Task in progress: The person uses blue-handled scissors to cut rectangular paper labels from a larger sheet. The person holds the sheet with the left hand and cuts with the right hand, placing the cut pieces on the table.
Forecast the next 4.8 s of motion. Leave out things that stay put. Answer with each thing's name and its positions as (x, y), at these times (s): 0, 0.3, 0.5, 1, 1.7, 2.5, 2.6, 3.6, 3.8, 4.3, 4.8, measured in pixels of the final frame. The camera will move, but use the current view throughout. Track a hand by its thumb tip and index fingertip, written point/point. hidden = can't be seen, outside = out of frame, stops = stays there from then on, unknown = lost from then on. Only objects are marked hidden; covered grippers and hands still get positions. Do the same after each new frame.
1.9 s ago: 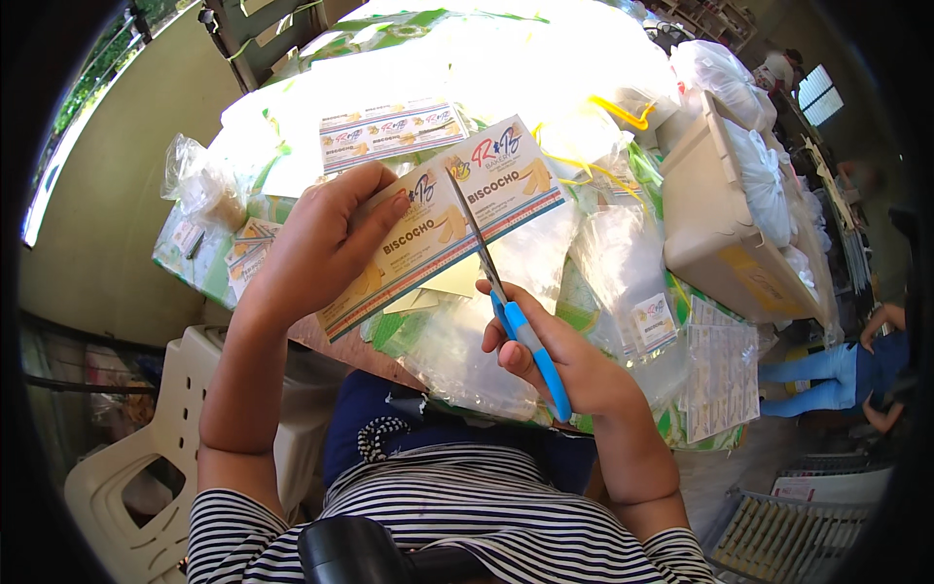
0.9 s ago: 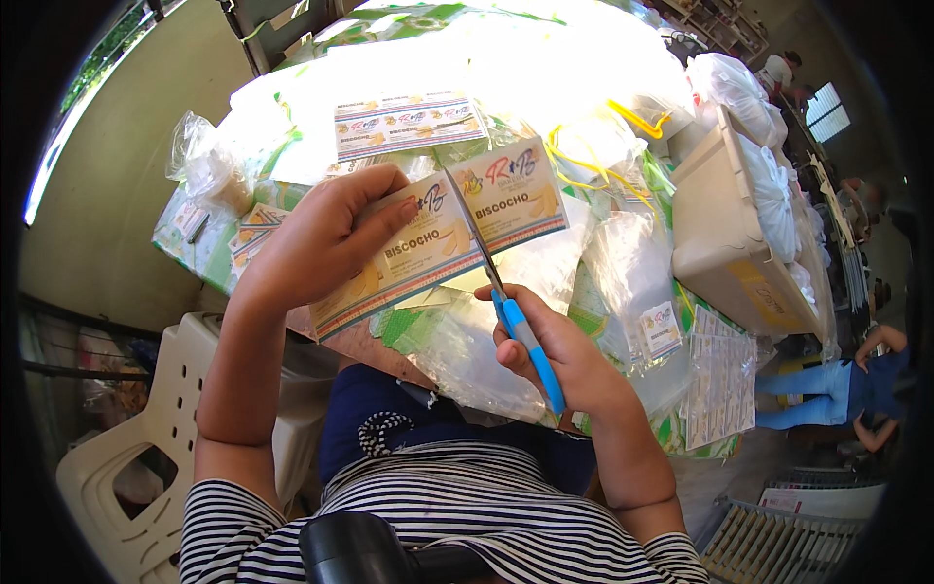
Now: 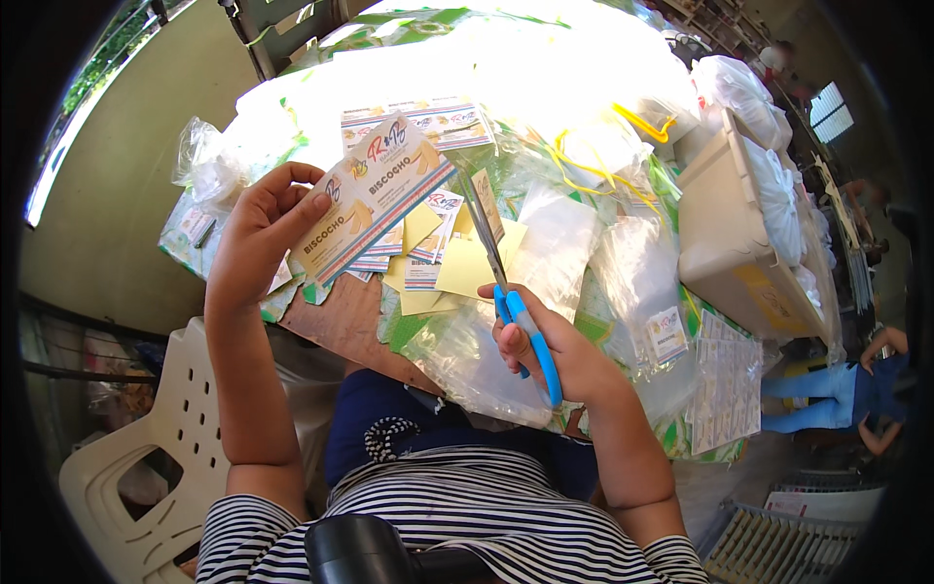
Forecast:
blue-handled scissors: (505, 289) (481, 298) (486, 295) (483, 295) (478, 286) (562, 300) (543, 306) (460, 377) (486, 365) (630, 326) (597, 323)
short strip of Biscocho labels: (372, 200) (403, 207) (415, 213) (415, 214) (413, 239) (364, 235) (358, 248) stops
single Biscocho label: hidden hidden hidden hidden (478, 198) (540, 248) (546, 254) (532, 285) (505, 258) (443, 234) (443, 234)
left hand: (335, 198)/(338, 189) (381, 187)/(381, 174) (399, 190)/(398, 177) (405, 190)/(400, 180) (419, 206)/(418, 198) (448, 286)/(443, 235) (429, 267)/(424, 209) (514, 294)/(534, 275) (479, 273)/(496, 251) (472, 332)/(482, 290) (546, 339)/(548, 292)
right hand: (490, 330)/(478, 298) (471, 349)/(464, 293) (477, 345)/(467, 295) (473, 346)/(465, 301) (462, 326)/(460, 302) (584, 298)/(525, 305) (572, 314)/(505, 318) (490, 386)/(480, 337) (506, 385)/(500, 334) (588, 337)/(618, 306) (570, 342)/(592, 312)

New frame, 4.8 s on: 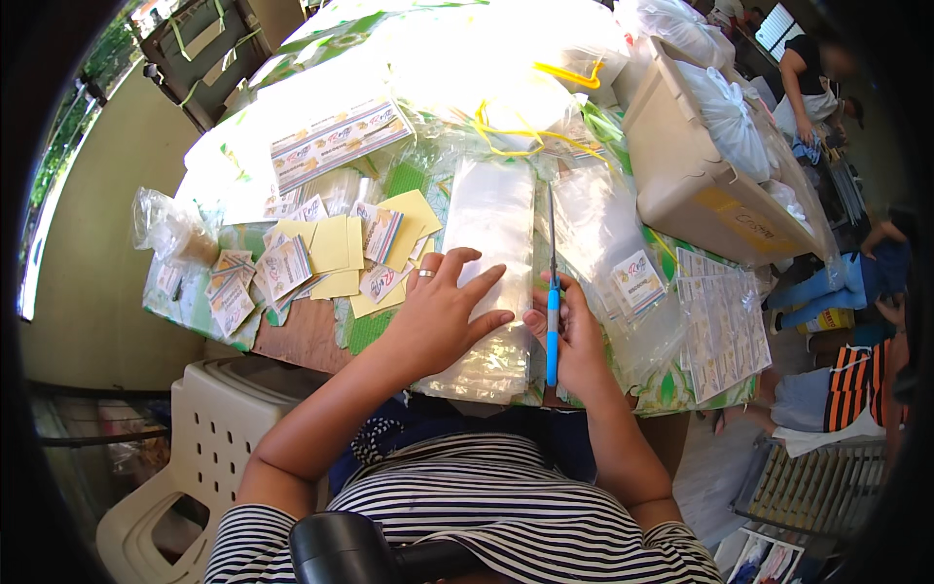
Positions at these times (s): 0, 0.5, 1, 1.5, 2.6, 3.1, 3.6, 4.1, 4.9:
blue-handled scissors: (553, 285) (557, 267) (622, 263) stops
large sheet of Biscocho labels: (340, 142) (340, 142) (342, 136) (348, 132) (319, 86) (267, 26) (263, 4) (294, 7) (366, 112)
left hand: (499, 312)/(493, 265) (493, 298)/(462, 241) (321, 178)/(324, 163) (306, 150)/(315, 145) (282, 90)/(284, 84) outside outside unknown
right hand: (526, 310)/(547, 276) (528, 284)/(549, 258) (605, 268)/(600, 253) stops

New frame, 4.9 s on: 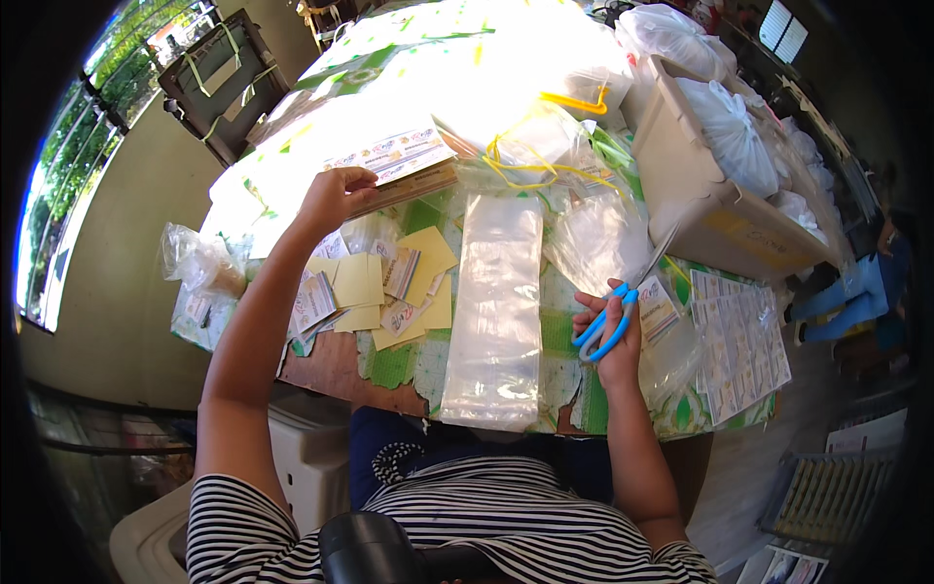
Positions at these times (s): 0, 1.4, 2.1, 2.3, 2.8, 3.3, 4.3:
blue-handled scissors: (630, 292) (647, 278) (617, 259) (620, 235) (590, 222) (576, 270) (486, 296)
large sheet of Biscocho labels: (382, 150) (470, 228) (465, 238) (442, 225) (421, 242) (307, 165) (336, 185)
left hand: (372, 195)/(371, 181) (359, 260)/(358, 233) (365, 301)/(368, 279) (342, 305)/(347, 272) (342, 316)/(343, 281) (259, 279)/(256, 256) (257, 301)/(254, 271)
right hand: (617, 296)/(608, 282) (594, 288)/(620, 235) (576, 272)/(601, 246) (577, 256)/(598, 226) (556, 253)/(570, 218) (552, 303)/(557, 251) (480, 350)/(469, 279)

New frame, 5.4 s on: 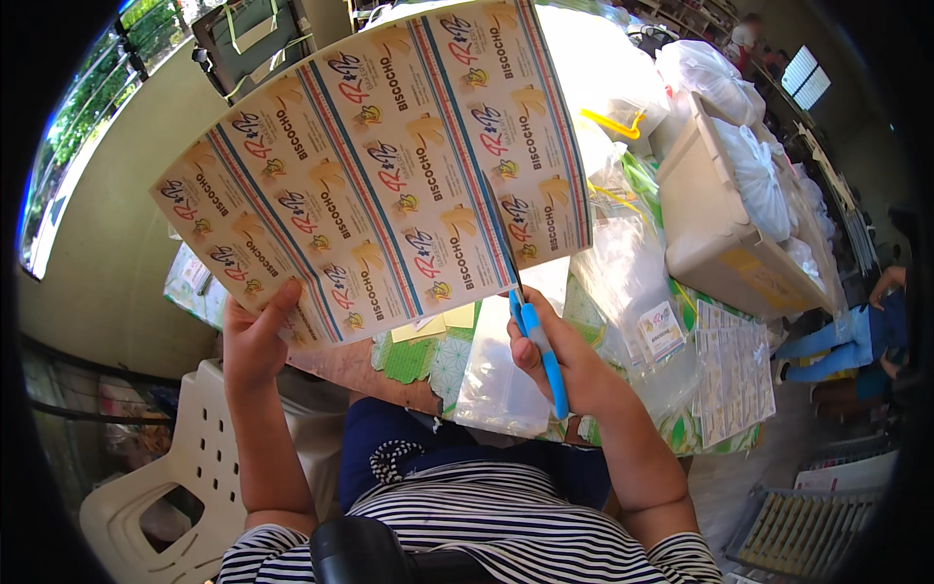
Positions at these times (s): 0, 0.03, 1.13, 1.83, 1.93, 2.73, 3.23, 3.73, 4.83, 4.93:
blue-handled scissors: (521, 296) (521, 297) (522, 295) (523, 299) (517, 288) (535, 303) (522, 270) (525, 263) (538, 260) (539, 260)
large sheet of Biscocho labels: (391, 175) (392, 175) (392, 191) (344, 180) (372, 183) (329, 193) (382, 216) (405, 227) (425, 252) (425, 252)
left hand: (286, 286)/(287, 258) (288, 288)/(289, 260) (298, 294)/(297, 264) (265, 275)/(267, 250) (279, 283)/(280, 255) (265, 282)/(266, 258) (293, 306)/(293, 274) (322, 320)/(323, 284) (345, 324)/(350, 293) (348, 325)/(353, 293)
right hand: (494, 350)/(499, 289) (494, 348)/(500, 286) (488, 327)/(497, 299) (523, 343)/(499, 315) (516, 332)/(497, 304) (539, 349)/(511, 306) (521, 299)/(500, 293) (508, 292)/(494, 260) (524, 286)/(513, 257) (523, 285)/(510, 259)

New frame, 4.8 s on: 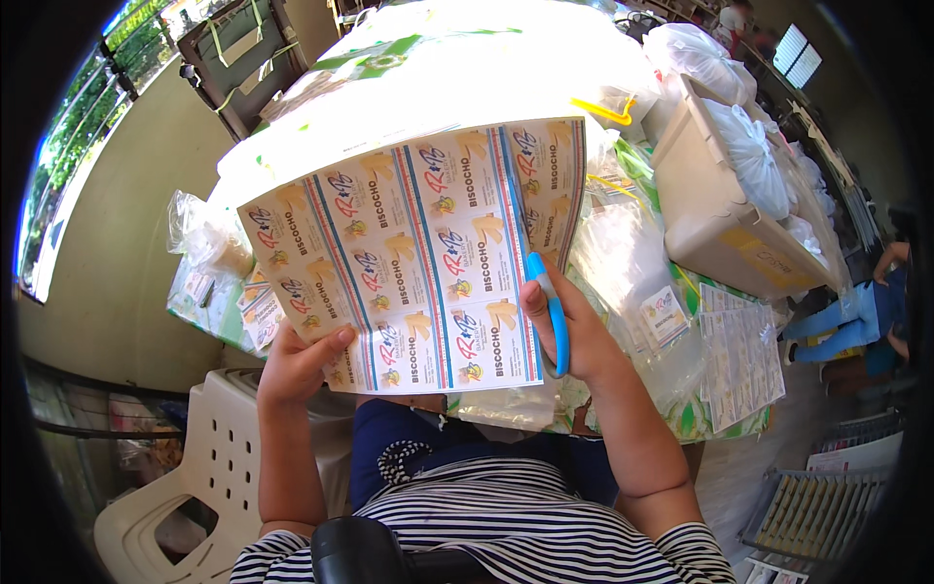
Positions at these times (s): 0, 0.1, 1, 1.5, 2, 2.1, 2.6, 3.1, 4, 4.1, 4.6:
blue-handled scissors: (533, 257) (533, 256) (526, 235) (483, 294) (479, 291) (478, 291) (476, 293) (478, 292) (493, 295) (493, 295) (500, 292)
large sheet of Biscocho labels: (420, 255) (420, 255) (377, 232) (339, 171) (338, 173) (336, 173) (330, 174) (353, 190) (380, 202) (381, 204) (398, 224)
left hand: (345, 332)/(349, 300) (348, 332)/(351, 300) (339, 297)/(339, 274) (303, 256)/(304, 230) (308, 260)/(306, 235) (307, 262)/(306, 235) (302, 262)/(304, 238) (324, 278)/(323, 249) (343, 286)/(344, 254) (348, 290)/(348, 258) (364, 300)/(364, 262)
right hand: (519, 283)/(508, 255) (518, 283)/(506, 258) (521, 242)/(501, 252) (476, 338)/(465, 291) (477, 343)/(459, 287) (480, 342)/(457, 286) (471, 344)/(457, 301) (460, 335)/(461, 287) (467, 326)/(470, 295) (467, 323)/(473, 295) (475, 316)/(485, 310)

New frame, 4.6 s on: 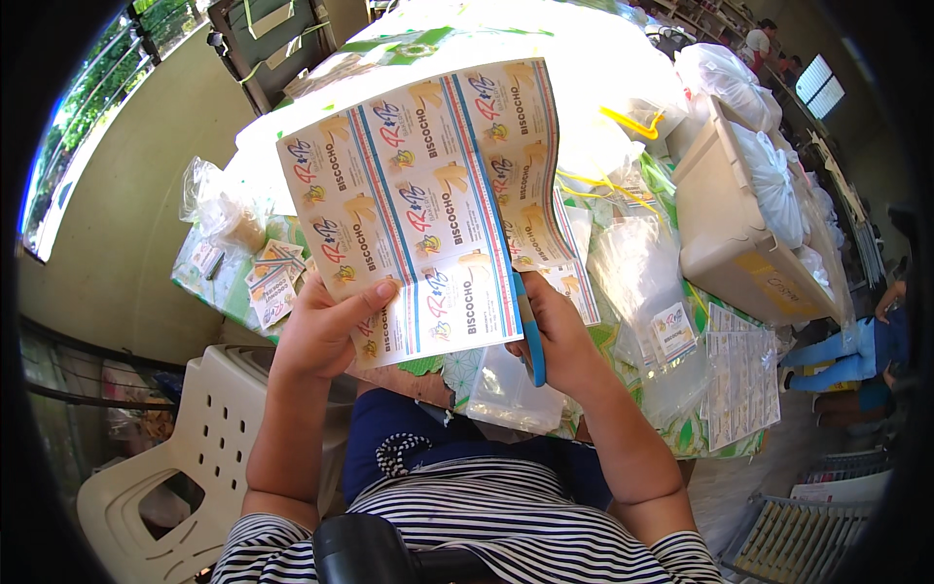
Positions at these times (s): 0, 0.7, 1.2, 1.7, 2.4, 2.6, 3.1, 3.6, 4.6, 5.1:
blue-handled scissors: (521, 292) (531, 290) (539, 286) (549, 280) (499, 327) (496, 315) (493, 315) (493, 309) (498, 307) (508, 309)
large sheet of Biscocho labels: (426, 213) (442, 238) (446, 259) (466, 268) (344, 147) (375, 145) (382, 141) (380, 142) (415, 171) (433, 184)
three-label paper strip: hidden hidden hidden (562, 202) (543, 247) stops
left hand: (384, 288)/(387, 249) (404, 311)/(411, 273) (415, 321)/(426, 288) (444, 317)/(454, 290) (337, 208)/(339, 184) (372, 207)/(377, 182) (388, 207)/(390, 177) (393, 208)/(392, 175) (423, 229)/(423, 207) (446, 253)/(446, 228)
right hand: (494, 314)/(503, 309) (505, 306)/(507, 279) (516, 297)/(517, 255) (525, 276)/(523, 255) (487, 387)/(483, 319) (482, 374)/(478, 301) (478, 377)/(470, 291) (477, 367)/(472, 302) (475, 353)/(475, 314) (479, 345)/(474, 301)

